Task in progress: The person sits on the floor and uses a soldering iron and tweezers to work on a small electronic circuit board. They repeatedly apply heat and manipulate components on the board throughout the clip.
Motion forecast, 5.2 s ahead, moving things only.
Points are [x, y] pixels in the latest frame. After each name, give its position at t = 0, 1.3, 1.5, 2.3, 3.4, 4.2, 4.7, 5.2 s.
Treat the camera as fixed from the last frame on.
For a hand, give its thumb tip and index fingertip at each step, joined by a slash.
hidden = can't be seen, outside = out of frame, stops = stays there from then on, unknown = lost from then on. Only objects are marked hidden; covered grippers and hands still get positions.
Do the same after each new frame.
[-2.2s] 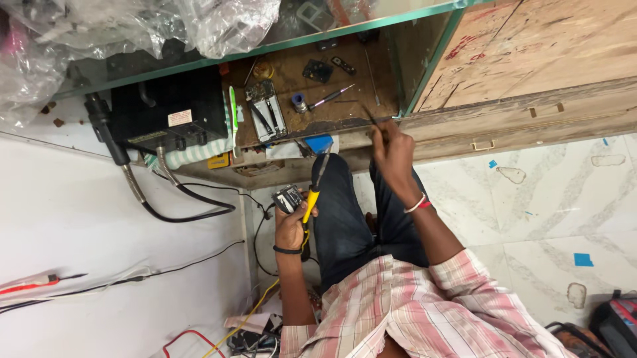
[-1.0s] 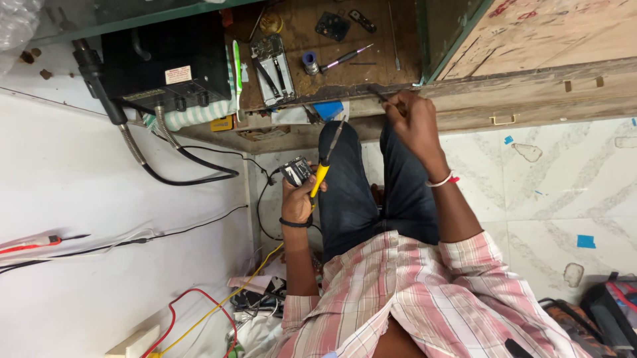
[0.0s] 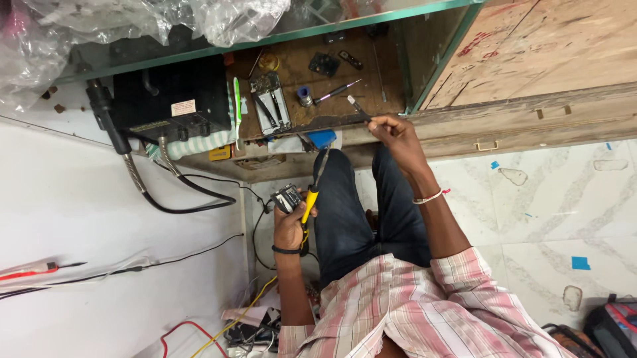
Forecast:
black tweezers: [361, 110] [375, 128] [378, 127] [356, 135] [381, 98] [382, 98] [437, 121] [478, 146]
right hand: [372, 124]/[372, 126] [365, 121]/[365, 118] [367, 122]/[367, 120] [340, 134]/[341, 129] [367, 93]/[370, 89] [368, 92]/[368, 90] [424, 113]/[424, 112] [480, 142]/[493, 135]

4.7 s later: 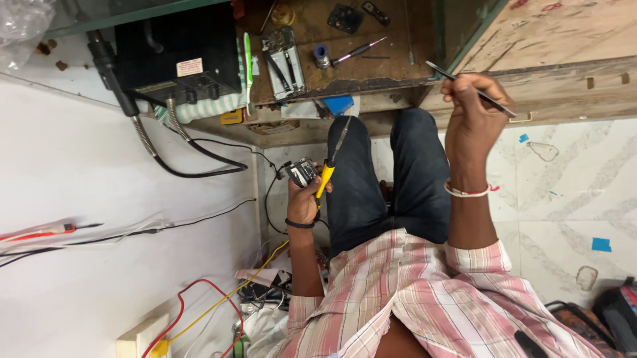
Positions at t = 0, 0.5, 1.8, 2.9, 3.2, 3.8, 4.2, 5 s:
yellow soldering iron: [329, 164] [336, 164] [330, 167] [341, 161] [348, 160] [406, 177] [456, 203] [507, 305]
small phone body with circuit board: [302, 172] [308, 171] [302, 173] [310, 169] [313, 174] [314, 192] [321, 202] [295, 86]
black tweezers: [472, 89] [516, 120] [414, 50] [390, 27] stops
left hand: [319, 177]/[316, 164] [326, 177]/[323, 163] [319, 179]/[315, 165] [330, 175]/[326, 158] [341, 175]/[326, 158] [335, 190]/[331, 179] [341, 200]/[339, 190] [312, 90]/[297, 71]
right hand: [459, 80]/[459, 79] [524, 118]/[541, 110] [403, 61]/[405, 49] [386, 94]/[384, 102] [355, 172]/[350, 167] [408, 185]/[393, 173] [445, 244]/[433, 231] [567, 336]/[549, 306]

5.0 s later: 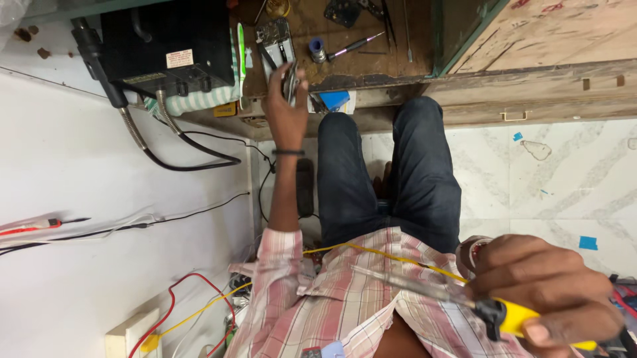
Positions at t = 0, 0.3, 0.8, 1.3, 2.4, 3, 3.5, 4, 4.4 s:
yellow soldering iron: [498, 314] [535, 316] [585, 345] outside outside outside outside outside outside
small phone body with circuit board: [290, 82] [306, 43] [310, 40] [311, 43] [313, 74] [384, 163] [374, 161] [374, 159] [372, 152]
small blue solder wire spool: [317, 50] [317, 50] [318, 52] hidden hidden [308, 60] stops
left hand: [306, 85]/[291, 66] [324, 56]/[312, 17] [313, 52]/[310, 26] [311, 61]/[303, 37] [325, 77]/[311, 61] [401, 161]/[400, 158] [391, 156]/[392, 155] [386, 146]/[394, 145] [381, 137]/[390, 137]
right hand: [556, 348]/[539, 317] [606, 336]/[589, 311] outside outside outside/[626, 338] outside outside outside [566, 341]/[573, 333]

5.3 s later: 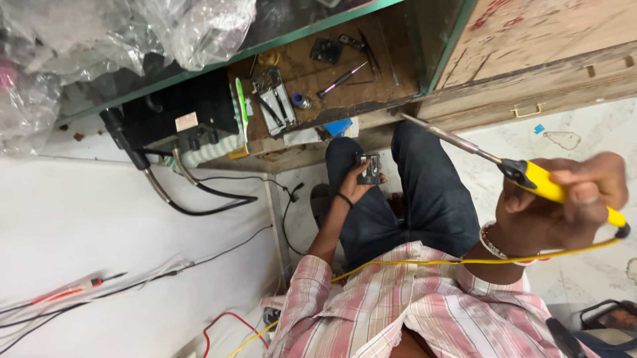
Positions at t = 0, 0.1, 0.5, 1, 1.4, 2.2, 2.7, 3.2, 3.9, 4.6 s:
yellow soldering iron: [524, 174] [522, 177] [519, 172] [506, 164] [492, 165] [507, 160] [510, 182] [519, 181] [490, 195] [475, 219]
small phone body with circuit board: [369, 169] [369, 168] [370, 173] [372, 173] [371, 174] [374, 175] [372, 174] [334, 171] [327, 199] [339, 205]
left hand: [371, 152]/[383, 153] [371, 151]/[383, 152] [372, 156]/[384, 156] [375, 157]/[386, 156] [374, 158]/[384, 158] [378, 160]/[389, 162] [377, 159]/[388, 159] [302, 176]/[343, 156] [290, 210]/[330, 178] [310, 222]/[343, 184]
right hand: [590, 196]/[564, 194] [588, 186]/[563, 186] [576, 158]/[549, 169] [534, 135]/[523, 159] [509, 133]/[504, 157] [508, 129]/[511, 151] [555, 147]/[526, 172] [562, 206]/[534, 182] [547, 206]/[510, 196] [530, 233]/[502, 215]

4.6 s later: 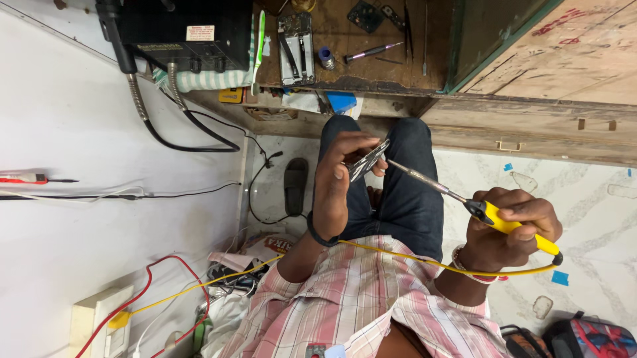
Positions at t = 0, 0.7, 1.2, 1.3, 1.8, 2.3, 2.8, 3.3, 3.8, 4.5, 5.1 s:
yellow soldering iron: [483, 212] [480, 212] [490, 215] [495, 215] [497, 219] [499, 183] [456, 128] [435, 121] [451, 140] [501, 174] [510, 128]
small phone body with circuit board: [368, 160] [375, 166] [378, 168] [377, 172] [365, 184] [358, 163] [347, 167] stops
left hand: [337, 166]/[374, 142] [348, 177]/[383, 153] [352, 181]/[386, 156] [348, 183]/[385, 158] [323, 174]/[378, 165] [327, 159]/[365, 150] [334, 150]/[351, 165] [335, 150]/[349, 161] [336, 151]/[350, 158] [335, 151]/[352, 160] [339, 149]/[356, 158]
right hand: [535, 234]/[507, 214] [528, 233]/[506, 214] [541, 233]/[513, 217] [550, 233]/[519, 219] [554, 235]/[518, 224] [548, 184]/[518, 183] [472, 121]/[453, 125] [466, 119]/[452, 123] [478, 133]/[462, 135] [541, 167]/[516, 168] [530, 98]/[519, 120]

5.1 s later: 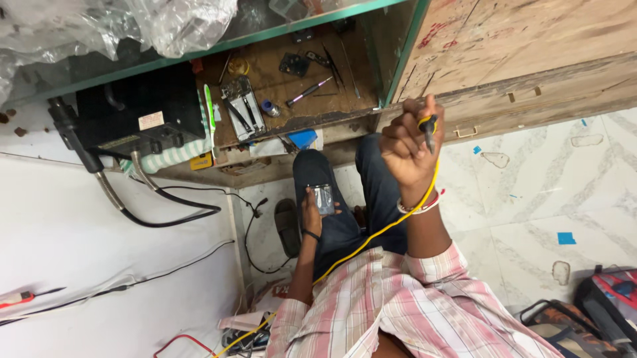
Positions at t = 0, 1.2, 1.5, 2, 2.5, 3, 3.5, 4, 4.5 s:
yellow soldering iron: [428, 125] [413, 131] [415, 132] [417, 133] [379, 124] [309, 170] [282, 193] [286, 191] [287, 196]
small phone body with circuit board: [322, 200] [323, 199] [324, 199] [324, 198] [313, 180] [290, 188] [258, 205] [263, 208] [264, 211]
black tweezers: [332, 66] [332, 66] [332, 66] [332, 66] [332, 66] [332, 66] [332, 66] [334, 54] [334, 116]
left hand: [307, 183]/[327, 186] [306, 182]/[328, 187] [306, 181]/[330, 187] [307, 181]/[331, 186] [322, 183]/[319, 167] [321, 187]/[313, 170] [287, 196]/[277, 187] [292, 204]/[276, 190] [292, 207]/[278, 192]
right hand: [435, 97]/[430, 117] [410, 102]/[414, 123] [410, 103]/[414, 124] [413, 104]/[415, 124] [409, 152]/[403, 134] [322, 200]/[335, 194] [348, 103]/[339, 94] [333, 69]/[340, 69] [349, 144]/[336, 135]

